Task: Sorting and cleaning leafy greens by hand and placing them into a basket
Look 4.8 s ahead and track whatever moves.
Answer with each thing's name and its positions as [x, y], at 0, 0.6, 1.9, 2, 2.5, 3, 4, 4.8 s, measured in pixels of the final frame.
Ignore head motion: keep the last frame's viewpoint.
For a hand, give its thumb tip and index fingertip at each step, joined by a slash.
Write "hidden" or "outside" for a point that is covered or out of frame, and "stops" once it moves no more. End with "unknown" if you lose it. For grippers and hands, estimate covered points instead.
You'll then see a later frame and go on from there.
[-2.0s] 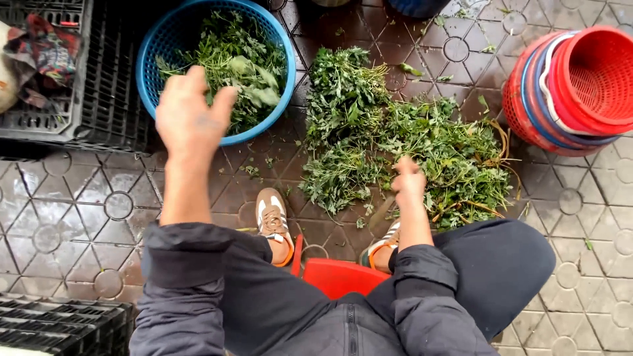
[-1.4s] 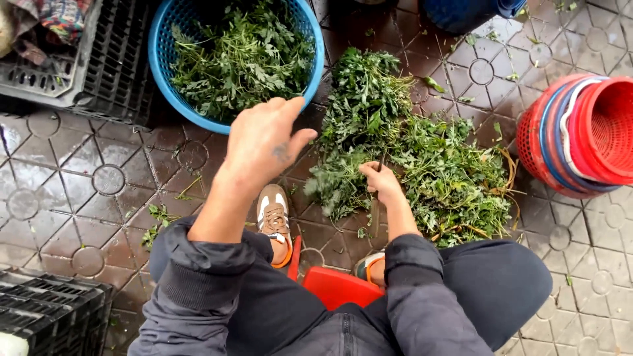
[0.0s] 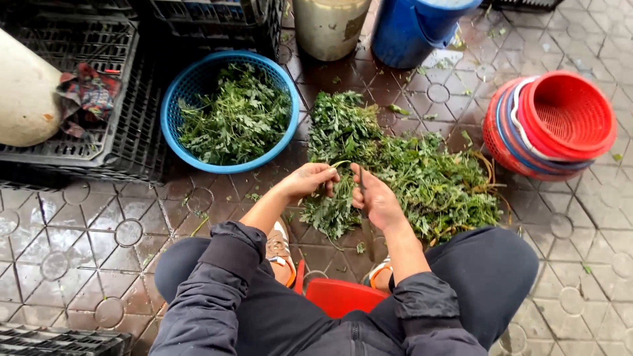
knife with wooden handle: [363, 198] [379, 201] [370, 196] [365, 200] [357, 208] [356, 213] [366, 198] [371, 208]
leafy green sprig: [336, 196] [344, 206] hidden hidden hidden hidden hidden hidden
leafy green sprig: hidden hidden [326, 193] [326, 193] [333, 200] [332, 213] hidden hidden
leafy green sprig: hidden hidden hidden hidden hidden hidden [317, 193] [323, 180]
left hand: [338, 171]/[338, 183] [355, 186]/[351, 200] [316, 170]/[318, 157] [314, 169]/[315, 158] [343, 178]/[343, 177] [344, 191]/[344, 197] [229, 97]/[216, 81] [332, 182]/[325, 183]
right hand: [367, 169]/[351, 166] [390, 153]/[386, 156] [348, 172]/[348, 168] [346, 175]/[346, 170] [358, 162]/[354, 161] [373, 158]/[365, 154] [346, 176]/[346, 177] [382, 164]/[357, 174]

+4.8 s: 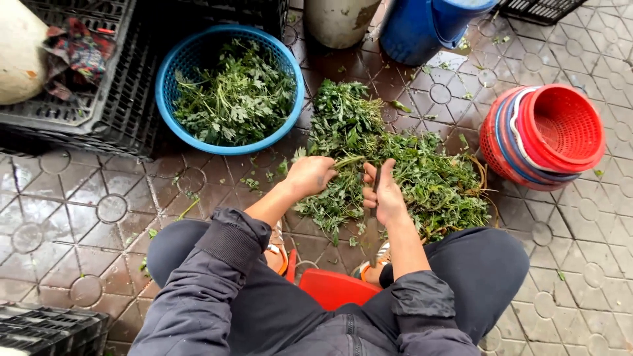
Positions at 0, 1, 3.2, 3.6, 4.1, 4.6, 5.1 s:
knife with wooden handle: [375, 203] [410, 204] hidden [356, 219] [380, 214] [396, 224] [369, 219]
leafy green sprig: [326, 170] [231, 72] hidden hidden hidden hidden hidden
leafy green sprig: hidden hidden [319, 154] [326, 178] hidden hidden hidden
left hand: [336, 174]/[327, 173] [270, 90]/[271, 78] [315, 158]/[316, 161] [328, 177]/[325, 181] [258, 97]/[221, 53] [288, 124]/[280, 93] [301, 144]/[301, 111]
right hand: [392, 159]/[362, 167] [453, 169]/[439, 165] [352, 165]/[345, 159] [340, 172]/[345, 162] [366, 183]/[368, 182] [359, 219]/[359, 219] [341, 218]/[331, 210]

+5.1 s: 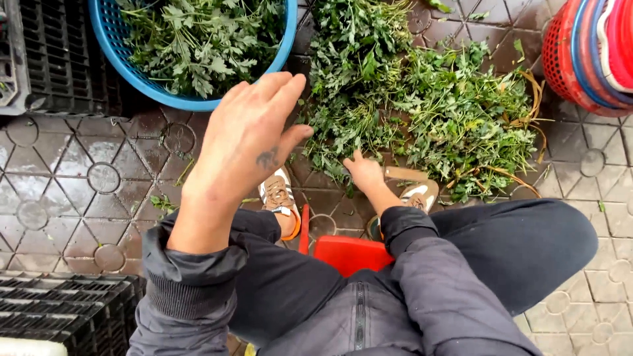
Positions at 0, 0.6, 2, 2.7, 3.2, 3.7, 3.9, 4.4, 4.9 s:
knife with wooden handle: [392, 172] [396, 132] [342, 137] [385, 144] [399, 166] [374, 185] [421, 152] [357, 173] [362, 159]
leafy green sprig: hidden hidden [317, 145] [340, 149] [342, 120] [359, 169] [313, 151] hidden hidden
left hand: [305, 131]/[299, 80] [311, 140]/[305, 94] [267, 155]/[258, 105] [343, 110]/[341, 101] [342, 115]/[340, 119] [360, 144]/[356, 150] [326, 115]/[319, 118] [250, 95]/[224, 50] [275, 113]/[259, 72]
right hand: [359, 173]/[347, 163] [382, 115]/[380, 113] [332, 124]/[332, 120] [340, 127]/[349, 122] [409, 129]/[386, 124] [400, 116]/[390, 117] [488, 116]/[455, 122] [344, 162]/[347, 164] [341, 155]/[344, 151]

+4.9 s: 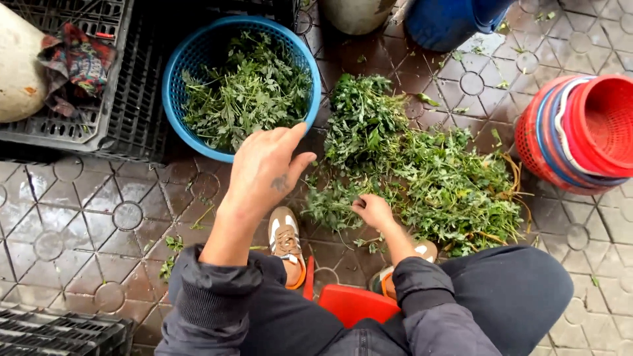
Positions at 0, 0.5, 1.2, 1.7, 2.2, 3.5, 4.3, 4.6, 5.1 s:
knife with wooden handle: [370, 214] [406, 221] [411, 222] [414, 239] [403, 229] [402, 236] [424, 231] [430, 220] [376, 225]
leafy green sprig: [330, 206] [349, 203] [363, 210] [373, 223] [362, 182] hidden hidden hidden hidden
leafy green sprig: hidden hidden hidden hidden [358, 211] [372, 210] [384, 213] [297, 112] hidden
left hand: [312, 158]/[304, 129] [341, 180]/[339, 171] [378, 193]/[376, 198] [386, 188]/[390, 194] [336, 132]/[344, 135] [387, 194]/[387, 192] [385, 192]/[387, 192] [278, 94]/[268, 78] [320, 170]/[310, 138]
right hand: [351, 208]/[354, 205] [382, 196]/[382, 196] [429, 183]/[396, 180] [414, 183]/[396, 187] [376, 210]/[375, 205] [405, 179]/[401, 180] [456, 181]/[432, 174] [461, 185]/[434, 174] [360, 218]/[367, 223]

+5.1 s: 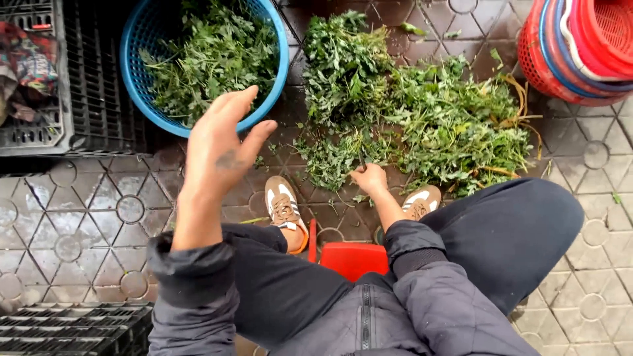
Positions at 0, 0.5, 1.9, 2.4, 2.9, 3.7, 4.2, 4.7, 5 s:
knife with wooden handle: [368, 176] [381, 179] [382, 172] [416, 166] [382, 180] [381, 147] [370, 156] [382, 165] [364, 164]
leafy green sprig: hidden hidden [347, 166] [365, 155] [341, 150] hidden hidden hidden hidden
left hand: [272, 125]/[256, 92] [343, 135]/[340, 101] [316, 134]/[312, 103] [380, 145]/[379, 139] [352, 129]/[354, 133] [234, 78]/[206, 48] [280, 103]/[264, 75] [286, 134]/[277, 100] [282, 135]/[274, 107]
right hand: [350, 172]/[359, 176] [361, 172]/[357, 169] [366, 171]/[370, 166] [389, 142]/[391, 132] [377, 128]/[368, 120] [368, 136]/[368, 136] [345, 141]/[347, 139] [363, 169]/[365, 164] [350, 169]/[353, 161]

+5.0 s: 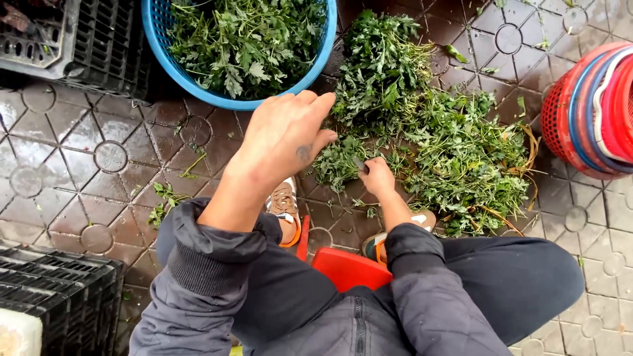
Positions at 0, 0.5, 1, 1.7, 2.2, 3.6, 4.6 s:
knife with wooden handle: [374, 176] [410, 190] hidden hidden [452, 193] [409, 191] [384, 191]
leafy green sprig: [342, 162] [365, 181] [396, 189] [434, 209] [387, 195] outside hidden
left hand: [329, 138]/[330, 107] [376, 161]/[376, 148] [387, 155]/[372, 160] [415, 159]/[413, 157] [367, 192]/[368, 180] outside [274, 31]/[273, 36]
right hand: [359, 177]/[363, 169] [392, 159]/[391, 162] [416, 153]/[409, 138] [438, 162]/[431, 155] [475, 151]/[464, 157] [427, 157]/[418, 153] [382, 157]/[379, 159]

